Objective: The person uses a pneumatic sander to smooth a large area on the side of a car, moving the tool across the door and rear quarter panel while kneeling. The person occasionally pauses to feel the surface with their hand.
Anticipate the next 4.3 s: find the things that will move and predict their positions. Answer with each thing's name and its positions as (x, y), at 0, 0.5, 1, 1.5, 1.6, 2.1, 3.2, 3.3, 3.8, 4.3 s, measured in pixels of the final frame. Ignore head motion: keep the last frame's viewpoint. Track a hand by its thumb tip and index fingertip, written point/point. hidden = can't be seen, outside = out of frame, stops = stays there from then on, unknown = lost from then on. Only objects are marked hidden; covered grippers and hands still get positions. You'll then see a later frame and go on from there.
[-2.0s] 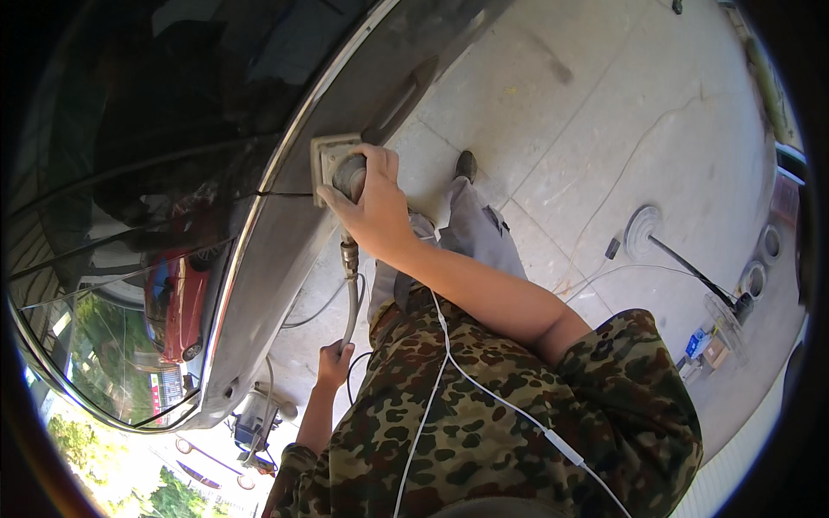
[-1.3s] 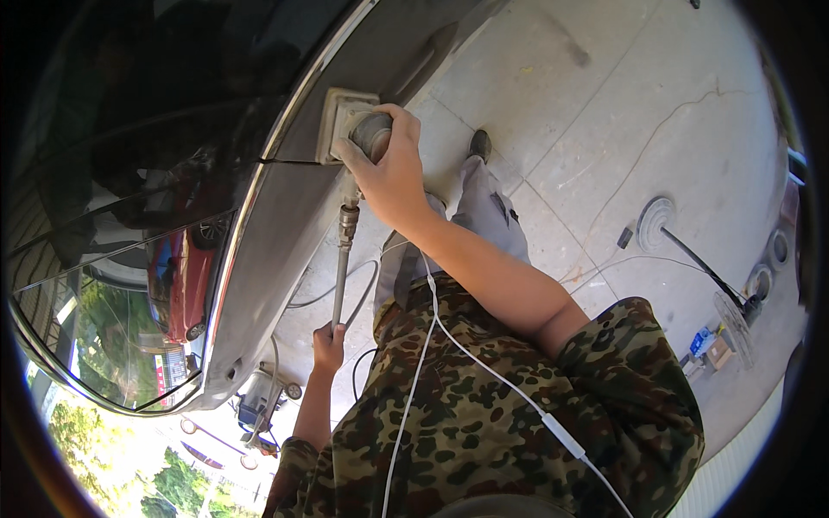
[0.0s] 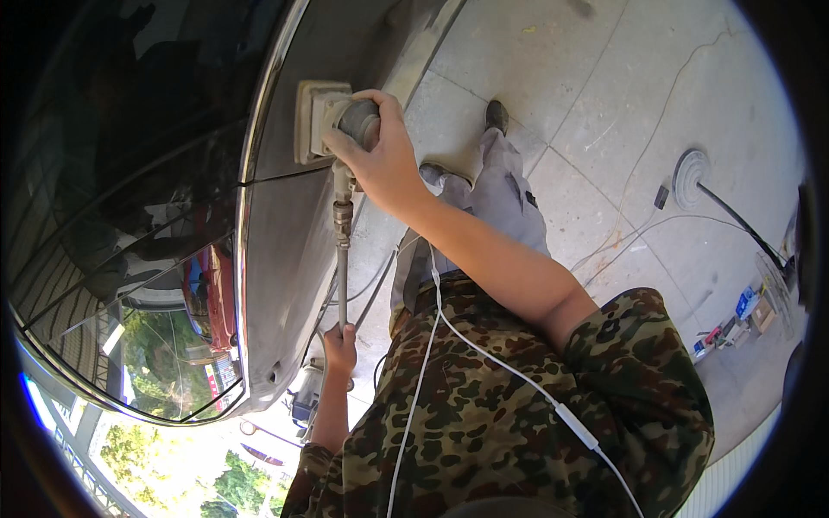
pneumatic sander: (333, 123) (335, 78) (341, 51) (369, 7) (366, 15) outside outside outside outside outside
grey air hose: (342, 295) (358, 271) (366, 253) (371, 230) (374, 233) (379, 209) (484, 146) (484, 142) (484, 138) (478, 136)
left hand: (351, 326)/(350, 343) (357, 300)/(357, 318) (364, 286)/(365, 305) (369, 265)/(370, 287) (370, 267)/(372, 289) (374, 245)/(377, 268) (468, 168)/(455, 184) (475, 160)/(462, 177) (471, 157)/(459, 176) (462, 160)/(451, 178)
right hand: (327, 149)/(354, 110) (316, 99)/(356, 52) (321, 80)/(362, 33) (345, 32)/outside (343, 36)/outside (367, 1)/outside (434, 18)/outside (426, 21)/(404, 9) (429, 16)/(404, 2) (458, 0)/outside

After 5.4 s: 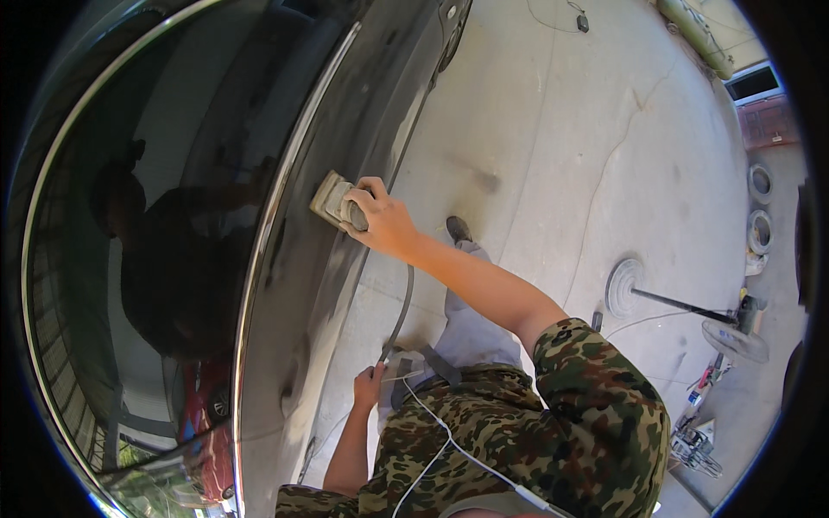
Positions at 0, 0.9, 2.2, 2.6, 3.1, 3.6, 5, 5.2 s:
pneumatic sander: (339, 203) (521, 33) outside outside outside outside hidden hidden
grey air hose: (395, 333) (482, 208) (556, 369) (626, 303) (536, 332) (509, 407) (572, 276) (582, 378)
left hand: (380, 365)/(377, 379) (481, 253)/(470, 261) (553, 409)/(552, 410) (652, 319)/(647, 323) (542, 365)/(545, 369) (504, 454)/(505, 451) (561, 314)/(554, 312) (604, 424)/(599, 428)
right hand: (348, 226)/(349, 197) (515, 34)/(523, 23) outside outside outside outside unknown

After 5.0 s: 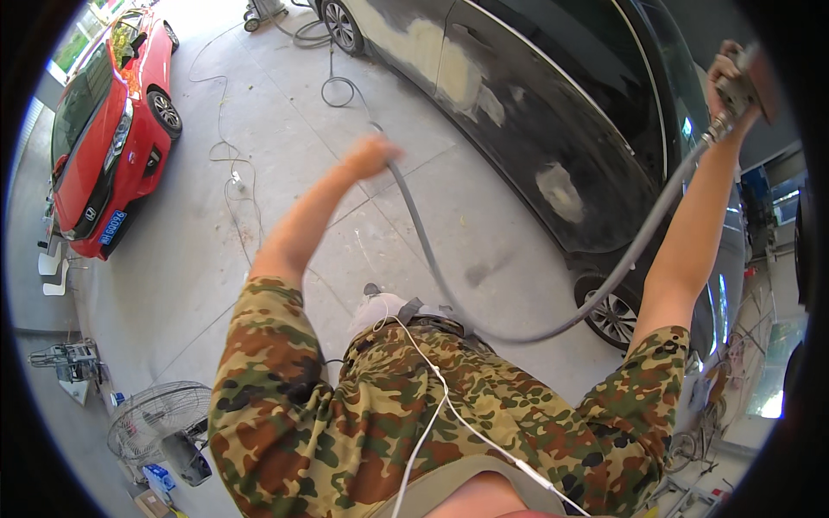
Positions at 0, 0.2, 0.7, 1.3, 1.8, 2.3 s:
pneumatic sander: (744, 88) (769, 161) (771, 230) (713, 261) (609, 352) (636, 499)
grey air hose: (409, 201) (317, 158) (457, 254) (439, 171) (489, 200) (467, 209)
left hand: (390, 165)/(394, 163) (256, 152)/(258, 145) (440, 267)/(428, 270) (638, 287)/(632, 309) (567, 328)/(570, 318) (448, 193)/(449, 190)
right hand: (758, 78)/(739, 53) (792, 166)/(776, 134) (793, 201)/(793, 190) (711, 240)/(710, 200) (607, 357)/(600, 343) (632, 501)/(620, 503)

